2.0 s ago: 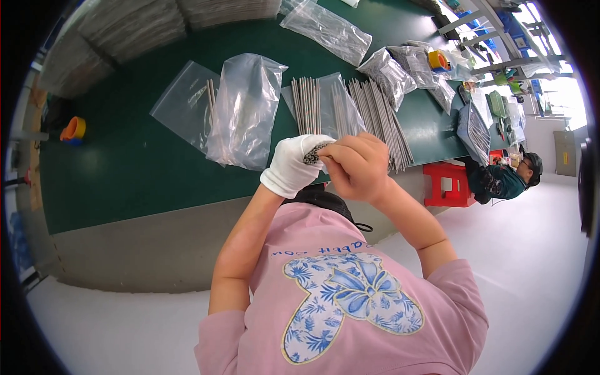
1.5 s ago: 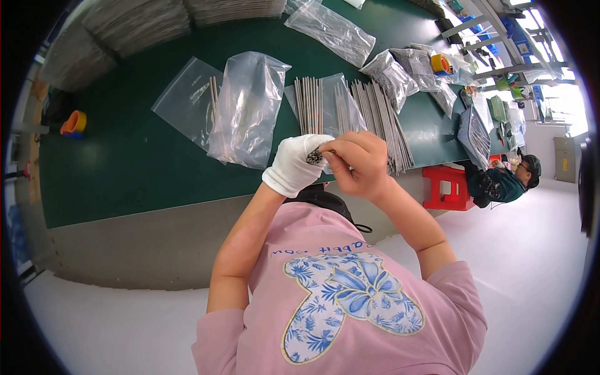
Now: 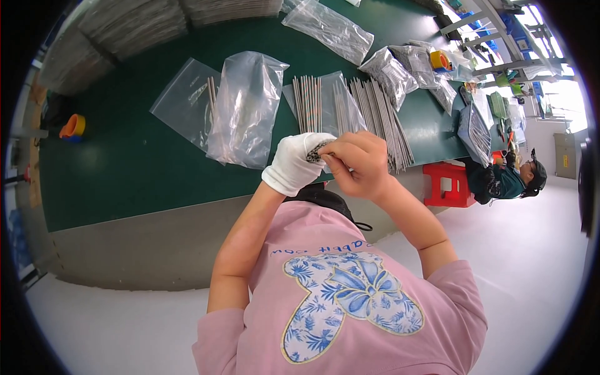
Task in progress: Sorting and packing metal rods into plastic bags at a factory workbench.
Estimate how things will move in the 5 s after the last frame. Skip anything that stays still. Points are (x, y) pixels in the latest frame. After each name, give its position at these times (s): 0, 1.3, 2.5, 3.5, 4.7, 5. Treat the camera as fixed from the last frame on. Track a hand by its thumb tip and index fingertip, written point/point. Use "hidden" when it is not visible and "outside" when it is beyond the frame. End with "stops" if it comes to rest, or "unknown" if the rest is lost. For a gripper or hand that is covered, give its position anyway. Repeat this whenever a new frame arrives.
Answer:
bundle of metal rods: (316, 153) (320, 150) (320, 152) (318, 155) (297, 108) (294, 115)
thin metal pin tool: (320, 155) (326, 155) (321, 158) (315, 159) (393, 243) (373, 261)
left hand: (327, 153)/(334, 140) (329, 151)/(334, 139) (331, 154)/(335, 141) (330, 155)/(337, 144) (307, 152)/(316, 154) (289, 147)/(298, 157)
right hand: (330, 155)/(327, 153) (335, 157)/(335, 155) (331, 160)/(330, 158) (324, 162)/(323, 160) (399, 244)/(398, 245) (376, 264)/(374, 264)

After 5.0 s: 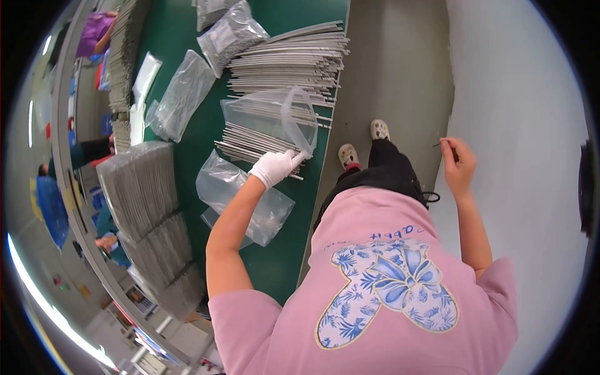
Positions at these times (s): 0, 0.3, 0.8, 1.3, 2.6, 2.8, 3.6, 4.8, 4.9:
bundle of metal rods: (258, 155) (260, 147) (258, 150) (250, 156) (275, 259) (299, 262) (283, 230) (294, 217) (282, 209)
crumpled clear plastic bag: (246, 200) (246, 200) (246, 200) (246, 200) (236, 212) (241, 219) (264, 212) (275, 207) (269, 201)
thin metal pin tool: (438, 144) (428, 181) (422, 195) (421, 195) hidden hidden hidden hidden hidden
left hand: (287, 166)/(300, 157) (289, 156)/(297, 144) (290, 152)/(293, 148) (276, 169)/(279, 162) (269, 299)/(268, 298) (305, 301)/(304, 301) (290, 246)/(288, 247) (270, 201)/(283, 182) (269, 202)/(282, 183)
right hand: (443, 144)/(443, 145) (436, 179)/(436, 180) (429, 195)/(428, 195) (426, 192)/(426, 194) (279, 189)/(277, 182) (279, 201)/(281, 193) (286, 249)/(295, 238) (292, 279)/(298, 266) (292, 282)/(299, 270)

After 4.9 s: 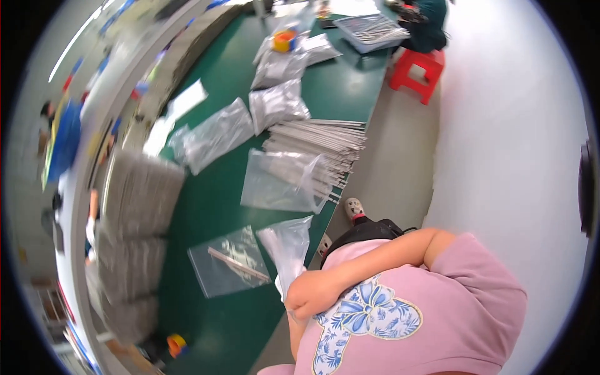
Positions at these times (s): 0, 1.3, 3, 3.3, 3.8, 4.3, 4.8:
bundle of metal rods: (281, 262) (382, 59) (381, 30) stops
crumpled clear plastic bag: (286, 246) (402, 66) (380, 22) stops
open clear plastic bag: (285, 181) (285, 181) (285, 181) (285, 181) (285, 181) (263, 190) (257, 184)
left hand: (270, 253)/(287, 241) (382, 66)/(383, 66) (389, 64)/(391, 60) (397, 216)/(392, 221) (385, 217)/(372, 220) (288, 224)/(281, 223) (320, 193)/(319, 192)
right hand: (300, 317)/(303, 311) (472, 142)/(472, 148) (456, 127)/(458, 135) (458, 141)/(461, 145) (429, 130)/(432, 134) (425, 161)/(426, 167) (442, 195)/(440, 202)

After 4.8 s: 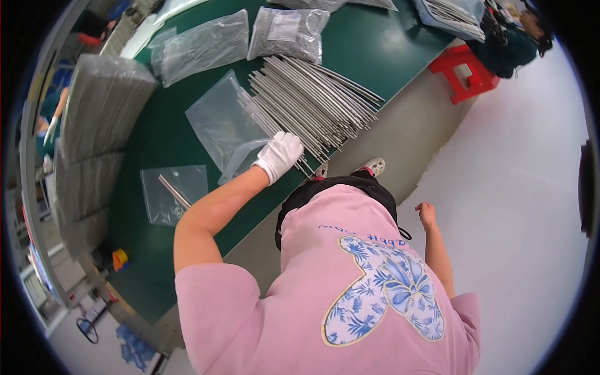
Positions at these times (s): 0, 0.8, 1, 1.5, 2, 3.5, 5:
small bundle of metal rods: (275, 134) (301, 134) (266, 147) (278, 151) (300, 153) (308, 149) (310, 146)
left hand: (294, 151)/(294, 149) (317, 134)/(311, 128) (271, 135)/(273, 141) (291, 140)/(289, 146) (314, 144)/(305, 143) (323, 143)/(314, 142) (326, 142)/(314, 139)
right hand: (421, 205)/(416, 210) (398, 223)/(393, 226) (407, 211)/(403, 214) (357, 158)/(355, 152) (300, 147)/(299, 143) (304, 146)/(305, 143) (308, 141)/(306, 141)

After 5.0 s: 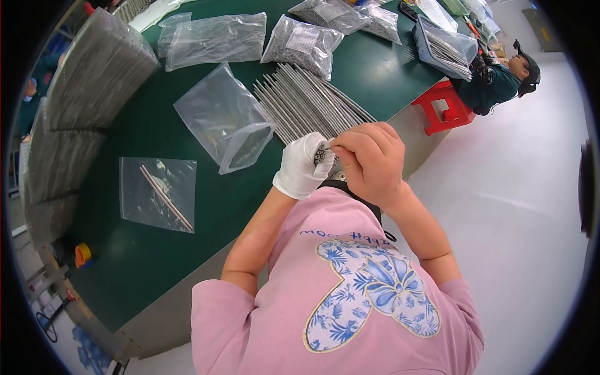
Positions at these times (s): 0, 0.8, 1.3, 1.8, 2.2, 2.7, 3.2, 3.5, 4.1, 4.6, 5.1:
small bundle of metal rods: (320, 155) (319, 154) (319, 152) (322, 153) (323, 153) (323, 154) (322, 154) (322, 163) (342, 193) (277, 128) (277, 124)
thin metal pin tool: (327, 148) (320, 154) (324, 155) (324, 158) (328, 155) (332, 155) (328, 151) (331, 162) (405, 186) (384, 227) (378, 223)
left hand: (338, 152)/(326, 148) (339, 157)/(324, 149) (338, 155)/(324, 148) (339, 154)/(326, 148) (333, 156)/(325, 148) (334, 155)/(325, 148) (333, 153)/(324, 147) (333, 164)/(326, 158) (358, 200)/(336, 192) (288, 171)/(292, 154) (290, 163)/(291, 154)
right hand: (338, 146)/(340, 144) (332, 155)/(331, 152) (331, 154)/(335, 152) (336, 160)/(335, 157) (337, 154)/(341, 153) (341, 152)/(343, 151) (338, 150)/(342, 149) (342, 162)/(342, 162) (412, 188)/(411, 188) (389, 229)/(387, 230) (383, 224)/(381, 223)

